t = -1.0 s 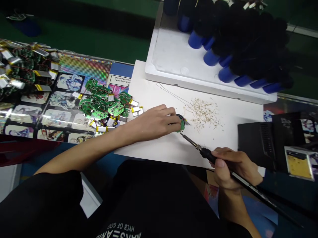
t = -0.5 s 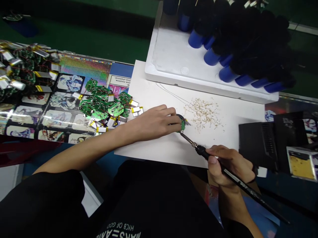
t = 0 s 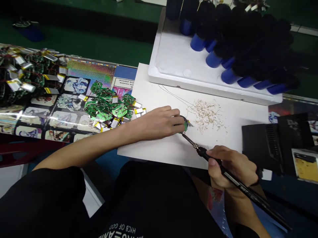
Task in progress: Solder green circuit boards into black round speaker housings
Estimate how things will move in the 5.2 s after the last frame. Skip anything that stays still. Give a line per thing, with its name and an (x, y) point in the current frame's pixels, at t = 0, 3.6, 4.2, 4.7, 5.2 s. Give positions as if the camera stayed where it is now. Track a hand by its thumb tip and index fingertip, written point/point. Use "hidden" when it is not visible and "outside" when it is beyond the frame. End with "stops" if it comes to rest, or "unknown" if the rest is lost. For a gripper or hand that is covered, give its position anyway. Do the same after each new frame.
black soldering iron: (208, 157) hidden hidden (237, 133) (235, 136)
black and blue round speaker housing: (182, 123) (124, 32) (104, 35) stops
green circuit board with battery: (185, 125) (126, 22) (101, 26) stops
black and blue round speaker housing: (173, 9) (173, 9) (173, 11) (167, 73) (175, 129)
left hand: (180, 127)/(178, 129) (129, 42)/(122, 36) outside (177, 88)/(183, 58) (182, 130)/(188, 110)

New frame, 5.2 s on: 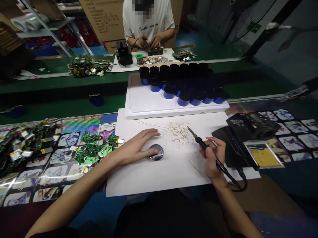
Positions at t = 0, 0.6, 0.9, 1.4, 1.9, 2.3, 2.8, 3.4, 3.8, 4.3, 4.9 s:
black soldering iron: (203, 145) (195, 144) (193, 143) (198, 144) (188, 146) (188, 147) (191, 145) (179, 138) (193, 133) (189, 133) (166, 142)
black and blue round speaker housing: (157, 153) (156, 153) (156, 153) (156, 152) (155, 153) (155, 153) (155, 153) (155, 153) (158, 153) (152, 144) (153, 143)
green circuit board with battery: hidden hidden hidden hidden hidden (104, 145) (107, 141) (159, 145) (174, 138) (171, 139) (154, 147)
left hand: (158, 153)/(160, 134) (151, 137)/(154, 130) (151, 138)/(154, 130) (148, 148)/(159, 146) (136, 142)/(141, 137) (107, 148)/(108, 141) (111, 139)/(108, 134) (158, 138)/(156, 134) (155, 160)/(169, 146) (155, 153)/(155, 136) (152, 142)/(151, 142)
right hand: (206, 147)/(205, 138) (195, 147)/(194, 141) (193, 145)/(193, 141) (192, 147)/(199, 142) (181, 151)/(177, 147) (179, 152)/(177, 149) (175, 153)/(180, 147) (158, 154)/(165, 143) (173, 145)/(182, 136) (170, 147)/(176, 137) (158, 153)/(154, 146)

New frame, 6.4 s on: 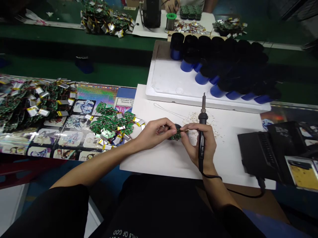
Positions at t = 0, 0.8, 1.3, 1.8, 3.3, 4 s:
black soldering iron: (203, 124) (203, 126) (200, 126) (197, 126) (205, 144) (205, 144)
left hand: (178, 131)/(175, 132) (177, 133)/(178, 134) (177, 135)/(175, 134) (177, 133)/(174, 134) (171, 134)/(171, 137) (171, 134)/(171, 137)
right hand: (182, 133)/(188, 129) (183, 136)/(188, 131) (180, 135)/(186, 131) (179, 135)/(184, 130) (204, 145)/(203, 141) (203, 142)/(202, 140)

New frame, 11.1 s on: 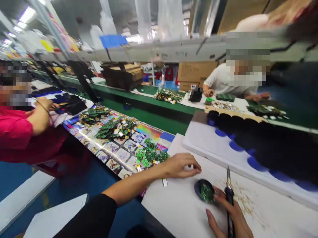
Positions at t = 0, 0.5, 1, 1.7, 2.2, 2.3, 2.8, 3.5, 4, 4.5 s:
black soldering iron: (230, 200) (230, 200) (229, 197) (227, 195) (231, 198) (235, 200) outside (245, 231) stops
left hand: (202, 173)/(202, 173) (202, 198)/(212, 188) (208, 193)/(207, 193) stops
right hand: (210, 208)/(214, 195) (207, 206)/(213, 193) (209, 202)/(214, 190) (213, 198)/(213, 190) (215, 202)/(216, 192) (220, 205)/(218, 195) outside/(262, 235) (245, 233)/(243, 222) (243, 234)/(239, 216) (248, 237)/(243, 223)

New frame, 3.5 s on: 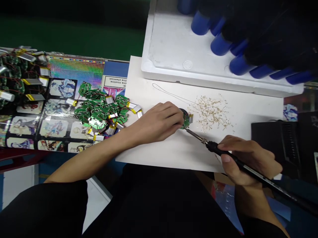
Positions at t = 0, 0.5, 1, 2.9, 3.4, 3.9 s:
black soldering iron: (220, 151) (219, 150) (221, 152) (225, 138) stops
right hand: (218, 151)/(219, 145) (215, 150)/(218, 144) (221, 154)/(223, 151) (223, 138)/(224, 135) stops

